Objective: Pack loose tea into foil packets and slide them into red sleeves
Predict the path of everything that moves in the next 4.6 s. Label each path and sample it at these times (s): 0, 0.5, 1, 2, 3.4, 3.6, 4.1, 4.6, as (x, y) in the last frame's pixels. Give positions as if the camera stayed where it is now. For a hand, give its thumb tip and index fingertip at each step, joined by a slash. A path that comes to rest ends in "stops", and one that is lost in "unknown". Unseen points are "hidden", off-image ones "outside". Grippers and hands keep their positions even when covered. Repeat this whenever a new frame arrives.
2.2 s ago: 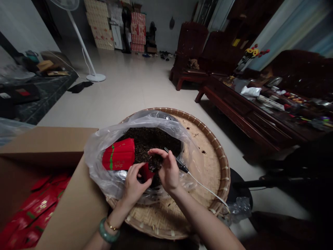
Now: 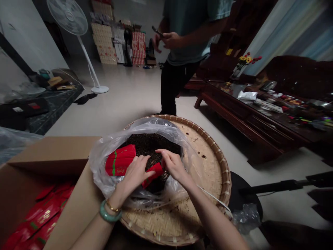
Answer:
red tea packet with green stripe: (153, 174) (153, 174) (151, 175) (153, 175) (151, 177) (150, 178) (150, 177) (143, 176)
left hand: (153, 170)/(151, 158) (151, 179)/(154, 169) (153, 182)/(154, 171) (155, 182)/(155, 174) (150, 185)/(154, 175) (150, 186)/(154, 175) (152, 183)/(153, 173) (148, 175)/(143, 167)
right hand: (164, 151)/(156, 152) (155, 174)/(156, 175) (154, 173)/(155, 176) (154, 180)/(154, 184) (150, 186)/(151, 187) (150, 187)/(151, 187) (158, 177)/(156, 179) (155, 189)/(152, 177)

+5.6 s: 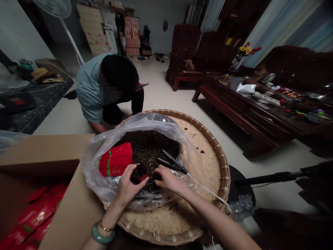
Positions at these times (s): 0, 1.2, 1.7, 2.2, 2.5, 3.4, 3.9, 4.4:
handful of loose tea leaves: hidden hidden (158, 175) (159, 170) (161, 170) (161, 168) (149, 167) (146, 170)
right hand: (156, 182)/(152, 178) (158, 181)/(153, 178) (159, 179)/(154, 176) (160, 167)/(158, 165) (161, 164)/(158, 163) (163, 161)/(161, 161) (153, 161)/(147, 160) (153, 165)/(144, 162)

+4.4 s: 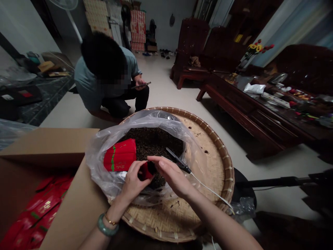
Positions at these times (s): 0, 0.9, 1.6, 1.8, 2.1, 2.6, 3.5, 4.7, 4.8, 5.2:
red tea packet with green stripe: (147, 172) (146, 173) (150, 170) (150, 171) (151, 171) (152, 172) (153, 179) (155, 178) stops
left hand: (151, 174)/(147, 163) (150, 174)/(148, 162) (152, 175)/(151, 163) (151, 175)/(151, 164) (151, 176)/(151, 163) (153, 177)/(151, 165) (154, 183)/(155, 181) stops
right hand: (159, 162)/(149, 159) (155, 175)/(150, 172) (155, 175)/(155, 174) (156, 175)/(156, 176) (156, 177)/(157, 176) (158, 174)/(159, 176) (156, 186)/(157, 182) (161, 181)/(161, 177) (163, 181)/(165, 179) (163, 179)/(166, 182)

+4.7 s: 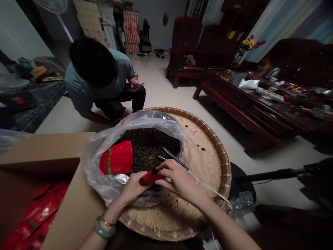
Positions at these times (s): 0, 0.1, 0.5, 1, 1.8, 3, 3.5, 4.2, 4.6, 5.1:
red tea packet with green stripe: (151, 178) (151, 178) (151, 177) (151, 178) (151, 180) (148, 182) (148, 179) (147, 176) (149, 171) (145, 178)
left hand: (152, 183)/(151, 182) (152, 184)/(151, 181) (152, 184)/(151, 181) (153, 184)/(151, 183) (152, 184)/(150, 184) (151, 184)/(152, 184) (154, 185)/(153, 181) (151, 187)/(149, 183) (154, 178)/(153, 172) (149, 182)/(153, 175)
right hand: (157, 182)/(157, 178) (159, 181)/(161, 179) (159, 179)/(162, 182) (159, 181)/(161, 182) (158, 181)/(161, 183) (154, 189)/(160, 187) (152, 174)/(154, 169) (144, 162)/(154, 168) (154, 160)/(153, 160) (153, 182)/(152, 179)

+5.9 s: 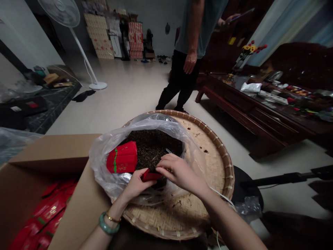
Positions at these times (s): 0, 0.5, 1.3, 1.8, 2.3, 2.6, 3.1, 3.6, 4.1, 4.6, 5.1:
black handheld heat sealer: (170, 152) (170, 152) (170, 152) (170, 152) (170, 152) (170, 152) (173, 155) (174, 157) (166, 166) stops
left hand: (156, 181)/(155, 177) (155, 181)/(153, 176) (155, 182)/(155, 175) (155, 179)/(154, 175) (159, 183)/(156, 178) (158, 185)/(154, 181) (159, 175)/(157, 171) (157, 176)/(154, 171) (160, 180)/(158, 175) stops
right hand: (157, 169)/(157, 172) (158, 158)/(156, 161) (157, 168)/(152, 162) (151, 171)/(150, 161) (149, 162)/(155, 163) (149, 160)/(158, 165) (159, 153)/(161, 155) (173, 160)/(173, 153) (165, 171)/(159, 164) stops

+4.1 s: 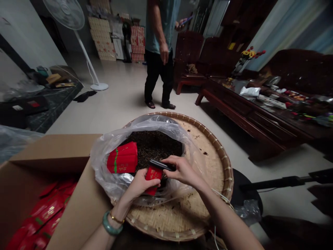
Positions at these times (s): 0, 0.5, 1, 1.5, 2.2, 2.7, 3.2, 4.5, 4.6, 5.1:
red tea packet with green stripe: (153, 179) (152, 180) (152, 179) (151, 178) (155, 178) (155, 181) (90, 181) hidden hidden hidden
black handheld heat sealer: (166, 167) (165, 166) (165, 165) (166, 166) (176, 163) stops
left hand: (160, 180)/(158, 176) (160, 180)/(157, 176) (160, 178)/(157, 175) (160, 179)/(157, 175) (162, 182)/(159, 178) (162, 184)/(159, 180) (157, 184)/(158, 179) (131, 168)/(130, 161) (133, 168)/(132, 161) (132, 164)/(133, 160)
right hand: (165, 171)/(159, 165) (165, 171)/(160, 163) (165, 170)/(160, 164) (165, 171)/(161, 164) (159, 160)/(159, 161) (157, 164)/(162, 169) (134, 148)/(129, 145) (141, 166)/(141, 168) (142, 164)/(142, 167) (141, 162)/(140, 163)

